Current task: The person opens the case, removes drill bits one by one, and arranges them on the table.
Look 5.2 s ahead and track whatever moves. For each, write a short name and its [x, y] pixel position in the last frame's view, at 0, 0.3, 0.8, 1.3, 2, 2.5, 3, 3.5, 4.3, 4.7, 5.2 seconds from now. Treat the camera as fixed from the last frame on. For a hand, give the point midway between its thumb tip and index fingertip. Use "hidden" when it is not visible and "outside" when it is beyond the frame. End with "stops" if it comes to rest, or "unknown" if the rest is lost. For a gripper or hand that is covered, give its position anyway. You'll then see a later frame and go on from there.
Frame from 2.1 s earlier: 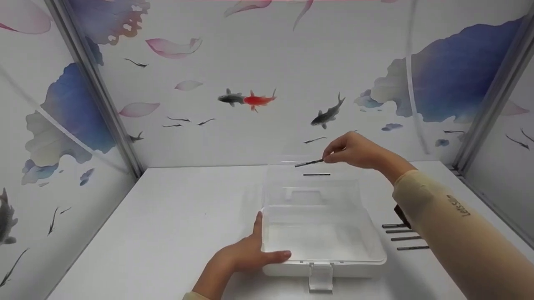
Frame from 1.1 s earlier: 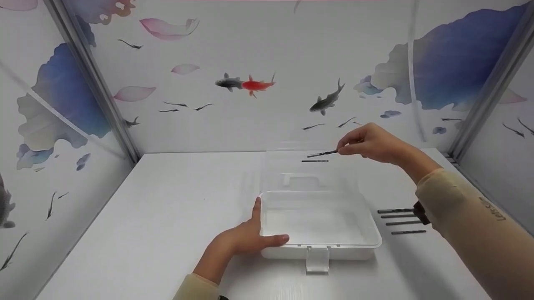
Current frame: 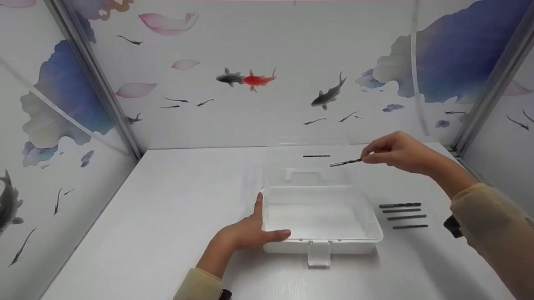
silver and black drill bit: [346, 163] [351, 166] [362, 174] [375, 194] [395, 217] [407, 228] [415, 233] stops
right hand: [364, 161] [370, 165] [380, 174] [393, 192] [412, 213] [424, 225] [428, 230] stops

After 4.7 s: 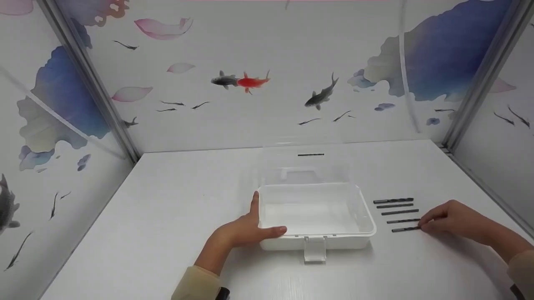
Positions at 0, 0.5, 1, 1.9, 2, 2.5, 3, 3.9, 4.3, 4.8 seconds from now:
right hand: [421, 225] [421, 226] [422, 223] [389, 160] [383, 157] [353, 141] [328, 144] [319, 155] [319, 158] [320, 160]

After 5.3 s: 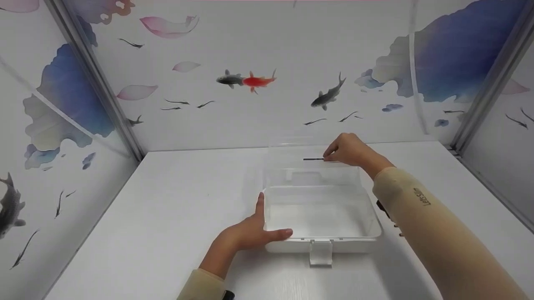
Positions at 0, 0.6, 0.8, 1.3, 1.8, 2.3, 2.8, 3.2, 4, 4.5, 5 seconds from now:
thin dark drill bit: [316, 158] [317, 159] [320, 154] [319, 152] [317, 150] [311, 152] [322, 161] [334, 176] [345, 207] [366, 214] [391, 222]
right hand: [327, 161] [330, 160] [331, 156] [331, 152] [330, 150] [326, 152] [338, 163] [349, 177] [361, 207] [381, 214] [404, 222]

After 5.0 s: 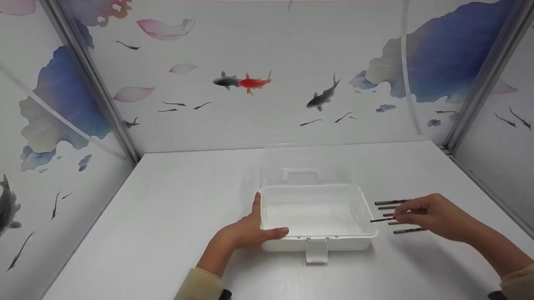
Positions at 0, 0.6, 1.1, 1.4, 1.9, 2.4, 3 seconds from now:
thin dark drill bit: [385, 219] [409, 230] [417, 241] stops
right hand: [398, 220] [421, 231] [427, 240] stops

